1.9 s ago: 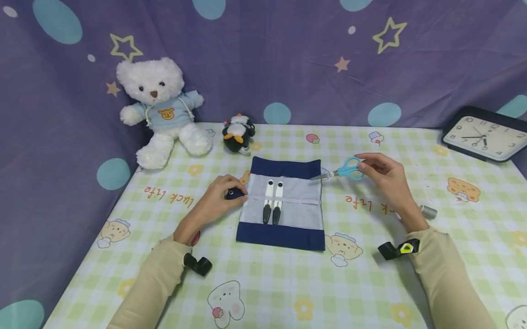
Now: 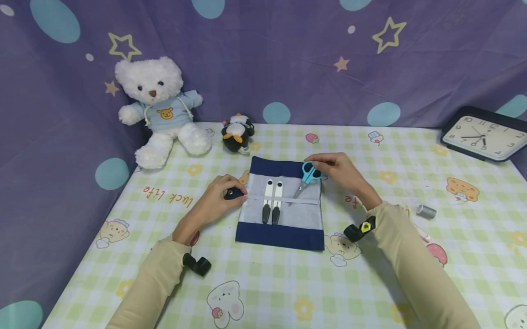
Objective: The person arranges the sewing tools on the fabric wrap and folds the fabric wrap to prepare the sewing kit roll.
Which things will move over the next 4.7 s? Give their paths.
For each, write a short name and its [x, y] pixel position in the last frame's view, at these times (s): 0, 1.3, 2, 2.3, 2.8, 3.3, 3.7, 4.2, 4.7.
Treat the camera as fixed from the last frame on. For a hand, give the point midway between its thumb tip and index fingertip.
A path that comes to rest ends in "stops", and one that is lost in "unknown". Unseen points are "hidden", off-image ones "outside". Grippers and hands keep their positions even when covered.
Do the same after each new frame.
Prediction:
blue-handled scissors: [306, 181] [295, 189] [294, 196] stops
right hand: [304, 161] [288, 170] [285, 177] [283, 178] [281, 179] [281, 180] [281, 180] [297, 175] [350, 177]

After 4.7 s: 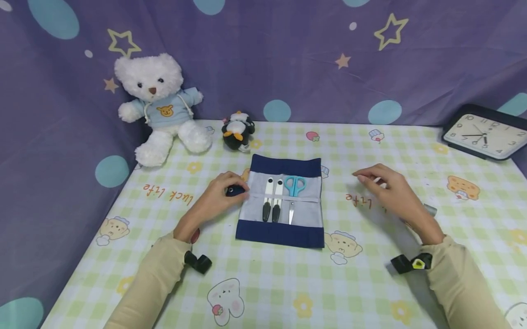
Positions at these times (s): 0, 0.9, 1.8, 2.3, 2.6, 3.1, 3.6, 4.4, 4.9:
gray thread spool: [430, 210] [426, 210] [427, 209] [425, 206] [409, 202] [378, 198] [342, 191] [315, 188] [312, 189]
left hand: [243, 194] [259, 193] [293, 200] stops
right hand: [350, 176] [427, 203] [426, 209] [424, 206] [409, 202] [375, 196] [339, 189] [311, 186] [306, 187]

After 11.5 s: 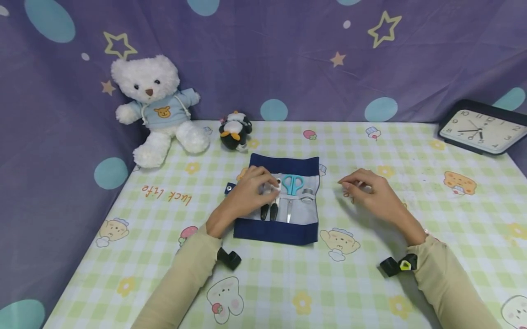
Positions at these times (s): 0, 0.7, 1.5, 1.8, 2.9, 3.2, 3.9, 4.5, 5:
pink and white pen-shaped tool: [412, 222] [412, 222] [411, 222] [411, 221] [411, 215] [407, 210] [378, 192] [355, 182] [319, 174]
left hand: [273, 191] [247, 190] [240, 193] stops
right hand: [336, 184] [391, 196] [416, 224] [416, 228] [416, 219] [413, 212] [384, 192] [361, 181] [324, 170]

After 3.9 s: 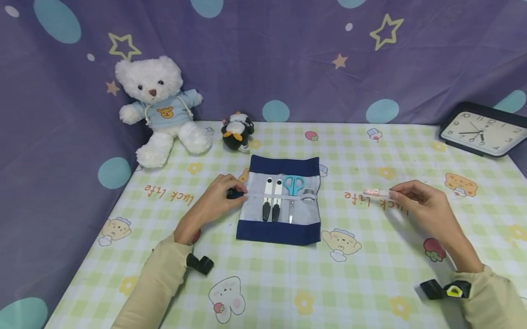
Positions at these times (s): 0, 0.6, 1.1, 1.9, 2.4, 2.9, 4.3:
pink and white pen-shaped tool: [380, 193] [356, 183] [321, 174] [273, 174] [260, 181] [259, 185] [254, 184]
right hand: [386, 193] [362, 182] [325, 170] [273, 168] [260, 174] [256, 176] [249, 173]

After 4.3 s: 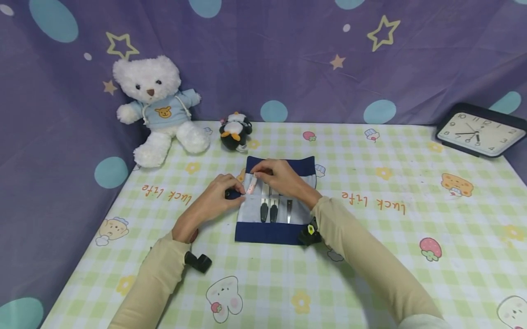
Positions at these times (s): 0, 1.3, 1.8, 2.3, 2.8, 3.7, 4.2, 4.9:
pink and white pen-shaped tool: [252, 184] [250, 183] [249, 184] [250, 184] [249, 188] [248, 194] stops
right hand: [247, 173] [245, 174] [244, 176] [244, 175] [243, 180] [241, 183] stops

